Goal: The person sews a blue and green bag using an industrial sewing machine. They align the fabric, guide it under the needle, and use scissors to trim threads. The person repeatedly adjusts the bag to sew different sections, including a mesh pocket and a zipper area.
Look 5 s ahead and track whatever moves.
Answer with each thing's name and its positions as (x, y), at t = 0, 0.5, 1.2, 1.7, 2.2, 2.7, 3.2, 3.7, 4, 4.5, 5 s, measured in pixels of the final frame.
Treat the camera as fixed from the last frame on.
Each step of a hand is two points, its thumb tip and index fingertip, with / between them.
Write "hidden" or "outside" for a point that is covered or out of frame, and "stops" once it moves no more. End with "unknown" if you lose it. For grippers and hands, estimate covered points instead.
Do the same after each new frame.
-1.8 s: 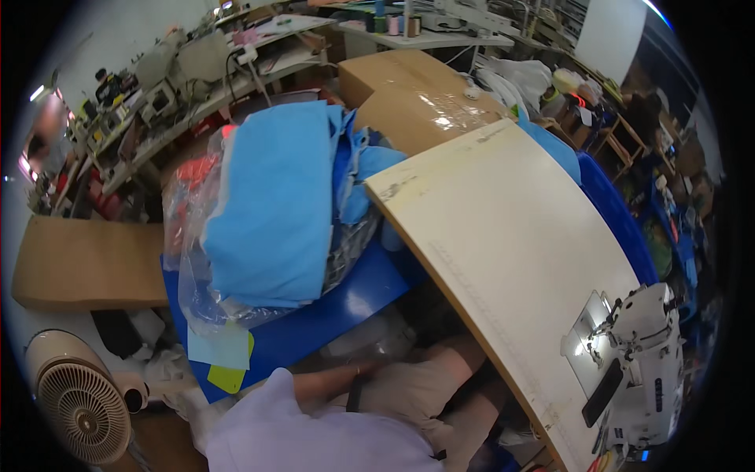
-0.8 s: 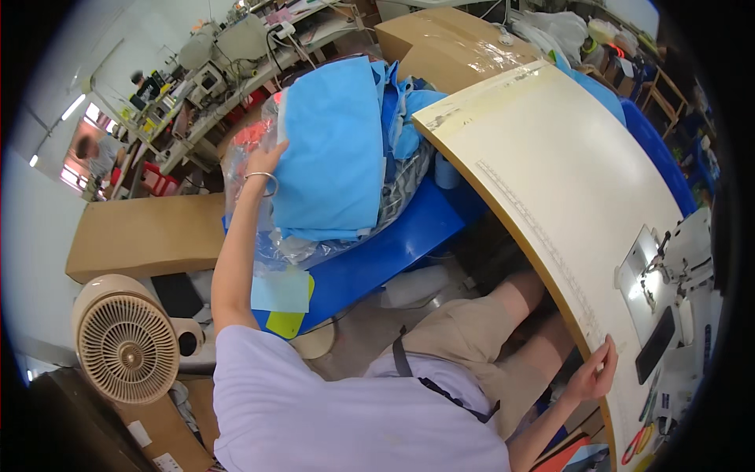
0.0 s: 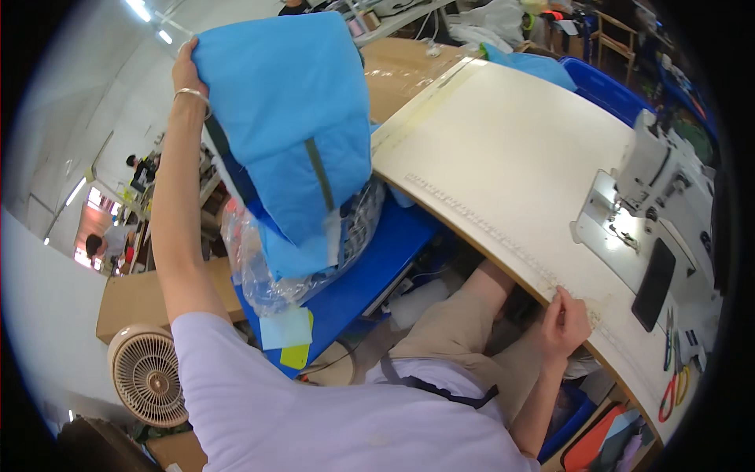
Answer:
blue and green fabric bag: (289, 118) (497, 71) (492, 184) (483, 154) (461, 211) (492, 213) (509, 181) (524, 196) (530, 193) (504, 196) (503, 238)
left hand: (194, 39)/(201, 39) (447, 97)/(441, 77) (404, 220)/(424, 195) (553, 240)/(560, 231) (531, 186)/(551, 168) (567, 194)/(583, 184) (558, 235)/(579, 203) (603, 218)/(593, 207) (600, 214)/(604, 208) (505, 269)/(523, 244) (582, 235)/(599, 211)
right hand: (558, 298)/(559, 289) (545, 308)/(549, 299) (569, 258)/(572, 243) (468, 287)/(475, 280) (450, 340)/(464, 328) (528, 282)/(534, 269) (519, 307)/(529, 292) (553, 259)/(560, 241) (554, 256)/(559, 240) (486, 333)/(490, 319) (555, 304)/(571, 283)

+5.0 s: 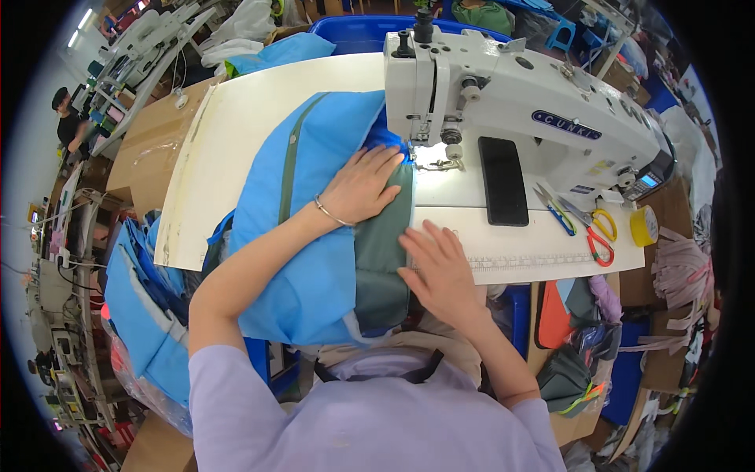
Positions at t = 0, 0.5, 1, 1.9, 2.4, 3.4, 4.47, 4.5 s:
blue and green fabric bag: (321, 242) (319, 211) (310, 208) (302, 230) (307, 221) (310, 233) (320, 238) (320, 238)
left hand: (392, 190)/(397, 157) (386, 198)/(391, 173) (384, 193)/(392, 174) (376, 196)/(398, 192) (373, 201)/(379, 198) (397, 196)/(407, 173) (397, 196)/(395, 152) (392, 195)/(394, 153)
right hand: (403, 275)/(405, 248) (550, 241)/(555, 219) (604, 247)/(605, 219) (371, 311)/(370, 310) (373, 299)/(384, 298) (380, 304)/(370, 320) (374, 318)/(365, 324) (374, 319)/(367, 326)

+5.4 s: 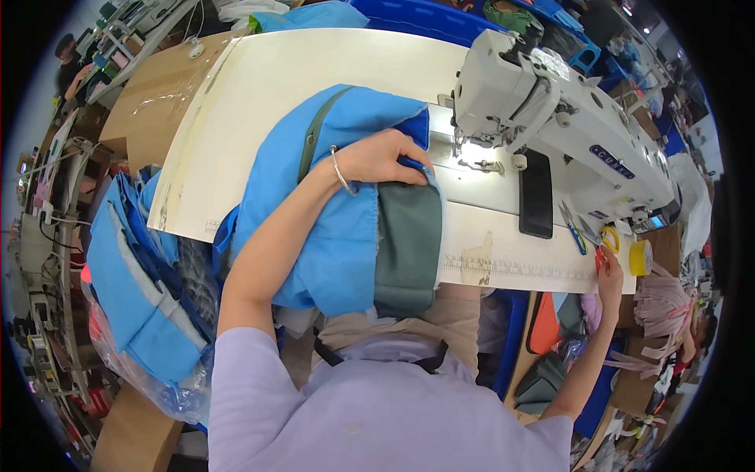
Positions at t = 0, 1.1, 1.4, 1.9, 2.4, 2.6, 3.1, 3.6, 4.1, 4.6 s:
blue and green fabric bag: (340, 210) (348, 214) (345, 217) (348, 221) (346, 223) (347, 224) (347, 222) (348, 221) (341, 211) (349, 206)
red and yellow handled scissors: (600, 243) (576, 286) (498, 229) (483, 235) (472, 235) (479, 238) (486, 239) (498, 265) (589, 261) (586, 259)
left hand: (420, 185)/(427, 176) (434, 182)/(438, 173) (438, 189)/(445, 182) (440, 204)/(447, 196) (439, 214)/(448, 205) (441, 217)/(449, 209) (443, 213)/(449, 205) (441, 207)/(447, 199) (418, 165)/(429, 138) (429, 165)/(429, 135)
right hand: (603, 263)/(603, 247) (560, 297)/(582, 259) (487, 254)/(506, 201) (475, 261)/(486, 212) (461, 259)/(476, 210) (466, 265)/(478, 219) (470, 263)/(486, 216) (481, 273)/(499, 233) (585, 274)/(597, 256) (589, 273)/(596, 256)

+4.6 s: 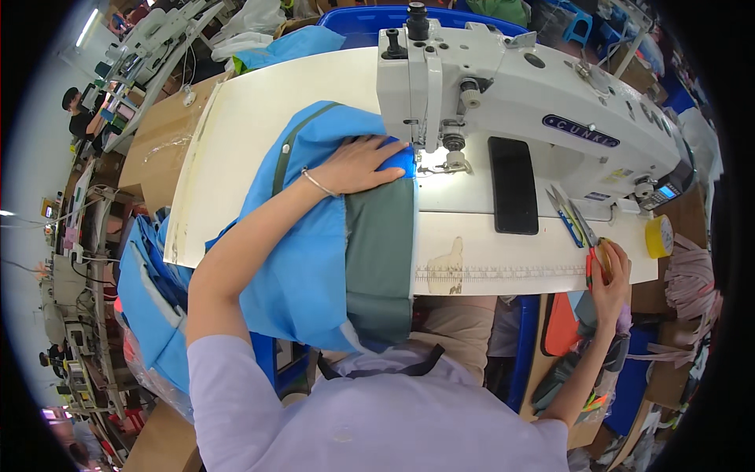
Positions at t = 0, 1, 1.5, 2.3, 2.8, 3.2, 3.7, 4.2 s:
blue and green fabric bag: (328, 227) (326, 220) (308, 237) (299, 250) (323, 230) (319, 229) (326, 224) (324, 225)
left hand: (399, 175)/(399, 145) (346, 226)/(357, 189) (277, 197)/(281, 177) (280, 257)/(269, 257) (279, 120)/(297, 127) (395, 221)/(399, 190) (403, 233)/(414, 205) (395, 249)/(406, 245)
right hand: (599, 263)/(605, 242) (406, 313)/(409, 293) (392, 323)/(408, 321) (457, 222)/(448, 212) (441, 219)/(435, 212) (437, 207)/(436, 196) (421, 239)/(420, 224) (409, 261)/(412, 245)

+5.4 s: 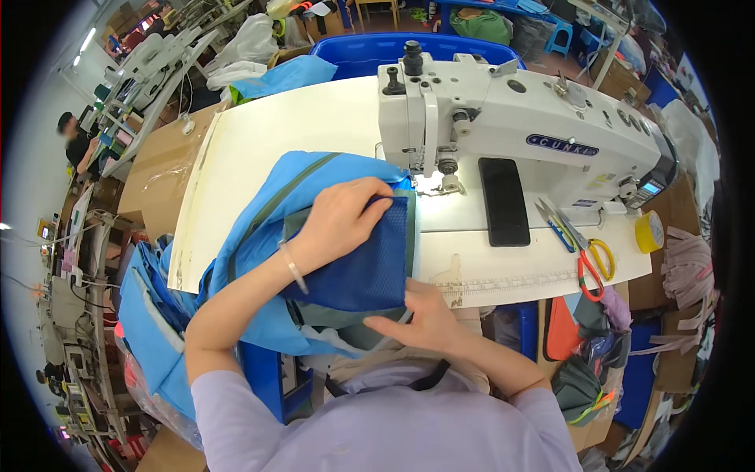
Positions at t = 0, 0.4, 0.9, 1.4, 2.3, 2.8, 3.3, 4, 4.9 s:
blue and green fabric bag: (319, 257) (315, 251) (321, 234) (325, 236) (327, 248) (322, 242) (323, 244) (327, 242) (320, 241)
left hand: (383, 204)/(384, 194) (389, 204)/(390, 200) (378, 197)/(383, 191) (394, 196)/(397, 187) (391, 202)/(388, 196) (377, 215)/(399, 204) (381, 210)/(393, 197) stops
right hand: (370, 321)/(371, 298) (414, 290)/(415, 273) (403, 277)/(403, 263) (411, 278)/(409, 264) (403, 284)/(408, 272) (407, 283)/(409, 271) (408, 280)/(410, 269) (402, 273)/(407, 263) (414, 239)/(417, 238)

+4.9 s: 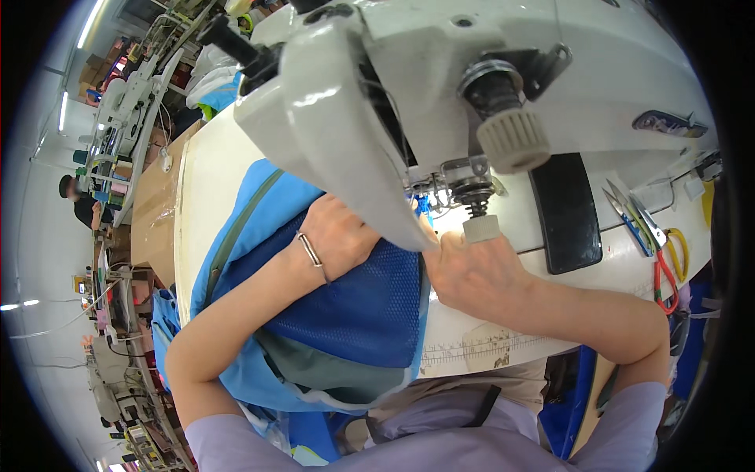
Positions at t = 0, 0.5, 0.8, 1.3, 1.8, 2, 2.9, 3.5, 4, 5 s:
left hand: (375, 224)/(405, 209) (380, 223)/(408, 209) (378, 220)/(404, 207) (387, 220)/(409, 208) (397, 215)/(413, 203) (400, 217)/(416, 206) (385, 255)/(397, 239) (399, 272)/(410, 250) (408, 277)/(421, 245) (366, 393)/(376, 371)
right hand: (442, 262)/(446, 262) (442, 272)/(448, 272) (450, 262)/(453, 262) (451, 260)/(438, 233) (448, 248)/(459, 244) (449, 247)/(459, 242) (455, 256)/(432, 228) (465, 268)/(440, 243) (467, 258)/(440, 235) (439, 331)/(439, 323)

